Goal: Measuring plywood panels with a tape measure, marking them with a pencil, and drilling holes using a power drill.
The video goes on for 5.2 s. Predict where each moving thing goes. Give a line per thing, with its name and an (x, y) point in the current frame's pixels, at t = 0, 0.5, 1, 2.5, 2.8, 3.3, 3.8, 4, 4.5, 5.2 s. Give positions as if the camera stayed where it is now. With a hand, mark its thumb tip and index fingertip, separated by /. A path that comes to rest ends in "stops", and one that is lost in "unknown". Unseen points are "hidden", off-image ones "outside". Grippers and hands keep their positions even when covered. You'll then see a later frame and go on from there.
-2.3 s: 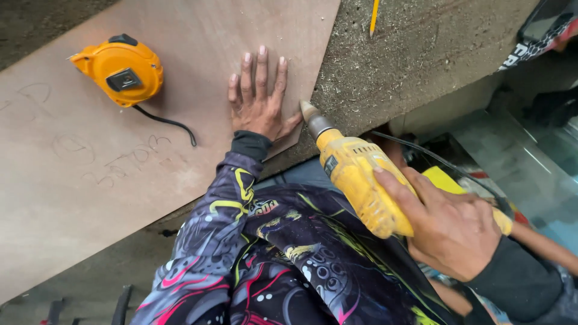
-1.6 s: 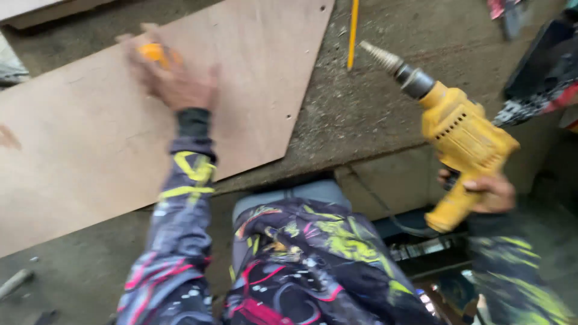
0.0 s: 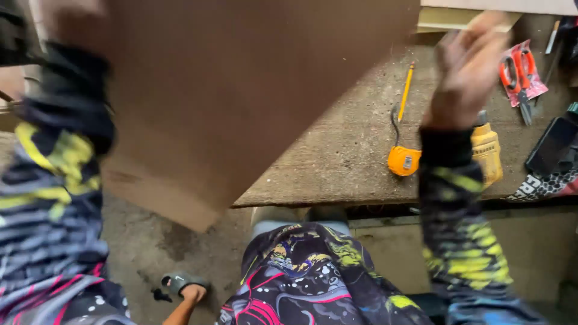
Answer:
orange tape measure: (404, 161) (404, 161) (404, 161) (381, 130) (381, 158) (360, 155) stops
angled plywood panel with handwriting: (226, 81) (108, 82) (187, 123) (294, 147) stops
yellow pencil: (406, 93) (406, 93) (406, 93) (399, 97) (406, 83) (400, 53) (413, 53) (395, 73) stops
right hand: (451, 64)/(460, 39) (299, 105)/(310, 88) (324, 110)/(337, 81) (399, 132)/(386, 116) (404, 118)/(397, 107) (390, 73)/(393, 67) (399, 63)/(384, 83) (375, 97)/(377, 94) stops

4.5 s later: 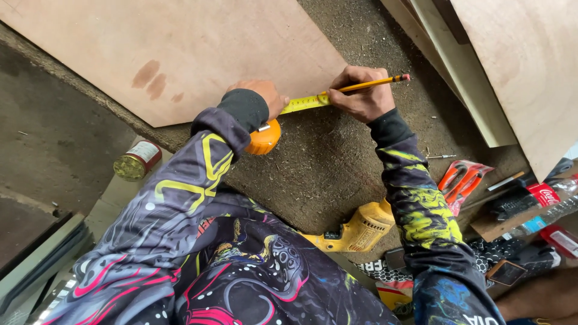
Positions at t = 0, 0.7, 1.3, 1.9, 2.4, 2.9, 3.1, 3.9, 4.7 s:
orange tape measure: (264, 137) (263, 138) (232, 184) (122, 167) (112, 166) (114, 164) (112, 165) (109, 165) (76, 173)
yellow pencil: (367, 85) (370, 86) (417, 86) (201, 120) (191, 111) (232, 113) (237, 117) (232, 120) (266, 119)
left hand: (284, 98)/(267, 101) (286, 98)/(269, 102) (273, 159)/(266, 161) (146, 133)/(144, 147) (144, 126)/(123, 154) (145, 126)/(130, 148) (143, 126)/(127, 149) (144, 125)/(131, 149) (132, 138)/(116, 153)
right hand: (325, 92)/(332, 90) (326, 91)/(332, 88) (375, 78)/(382, 79) (180, 122)/(184, 119) (172, 114)/(178, 111) (208, 110)/(212, 108) (215, 114)/(218, 115) (210, 116)/(213, 118) (233, 108)/(241, 111)

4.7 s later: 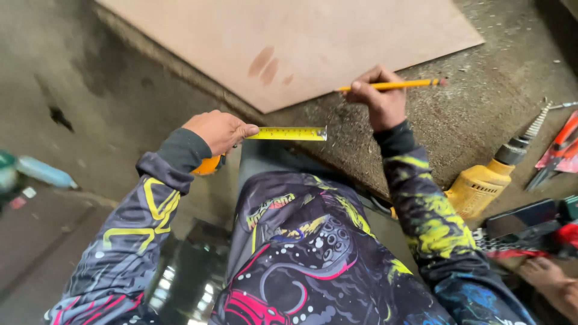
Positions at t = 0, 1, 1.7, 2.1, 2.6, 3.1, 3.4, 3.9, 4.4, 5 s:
orange tape measure: (209, 163) (213, 14) (216, 8) (221, 6) (223, 7) (217, 6) outside outside stops
yellow pencil: (392, 85) (309, 152) (309, 149) (312, 141) (314, 142) (308, 141) (340, 170) (428, 115) (427, 107) (425, 106)
left hand: (258, 125)/(239, 142) (274, 42)/(258, 23) (284, 50)/(258, 16) (288, 50)/(264, 17) (289, 51)/(266, 17) (285, 51)/(261, 18) (286, 48)/(270, 44) (411, 20)/outside (408, 10)/outside (410, 7)/outside
right hand: (348, 82)/(354, 84) (316, 124)/(319, 121) (308, 116)/(307, 118) (308, 111)/(307, 114) (311, 111)/(310, 113) (308, 111)/(307, 113) (344, 144)/(342, 144) (432, 82)/(430, 85) (426, 71)/(425, 75) (424, 69)/(422, 74)

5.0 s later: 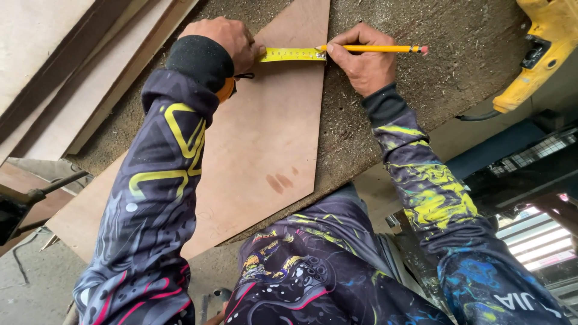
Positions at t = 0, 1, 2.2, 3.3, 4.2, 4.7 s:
yellow power drill: (551, 34) (551, 34) (525, 89) (433, 90) (384, 103) (367, 99)
orange tape measure: (227, 88) hidden (159, 133) stops
yellow pencil: (372, 48) (374, 31) (379, 40) stops
left hand: (264, 44)/(243, 51) (223, 98)/(196, 71) (322, 55)/(277, 17) (322, 49)/(275, 21) (308, 60)/(274, 19) (301, 103)/(292, 34)
right hand: (330, 42)/(334, 44) (367, 55)/(383, 56) outside (550, 168)/(536, 48) (573, 185)/(453, 66) (482, 177)/(434, 64)

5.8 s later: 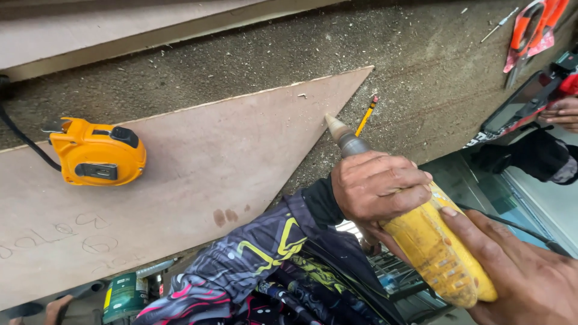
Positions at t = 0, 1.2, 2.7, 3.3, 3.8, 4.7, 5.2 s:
yellow power drill: (420, 226) (377, 161) (425, 227) (371, 314) (333, 318) (330, 310) (317, 308)
left hand: (405, 261)/(426, 195) (269, 142)/(263, 109) (225, 201)/(233, 214) (229, 226)/(247, 199) (270, 199)/(268, 175) (271, 198)/(267, 177) (266, 207)/(267, 179)
right hand: (473, 275)/(451, 212) (575, 123)/outside (447, 267)/(449, 215) outside/(382, 312) outside/(357, 310) outside/(355, 300) outside/(342, 301)

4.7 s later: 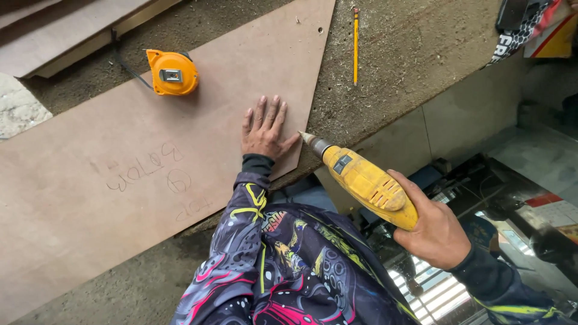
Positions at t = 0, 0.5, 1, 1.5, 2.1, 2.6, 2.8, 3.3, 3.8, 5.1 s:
yellow power drill: (368, 186) (354, 188) (347, 181) (337, 166) (339, 165) (349, 182) (357, 172) (357, 161) (444, 83) (426, 71)
left hand: (297, 132)/(284, 102) (293, 136)/(284, 102) (283, 140)/(283, 104) (368, 199)/(363, 145) (368, 194)/(364, 141) (381, 211)/(373, 154) (330, 182)/(319, 138) (295, 150)/(253, 112) (280, 144)/(252, 111) (228, 186)/(194, 199)
right hand: (402, 232)/(391, 169) (396, 235)/(376, 171) (391, 225)/(364, 164) (389, 220)/(375, 173) (388, 218)/(377, 169) (397, 202)/(374, 170) (412, 193)/(356, 152) (422, 173)/(354, 141) (498, 118)/(461, 77) (190, 97)/(151, 66)

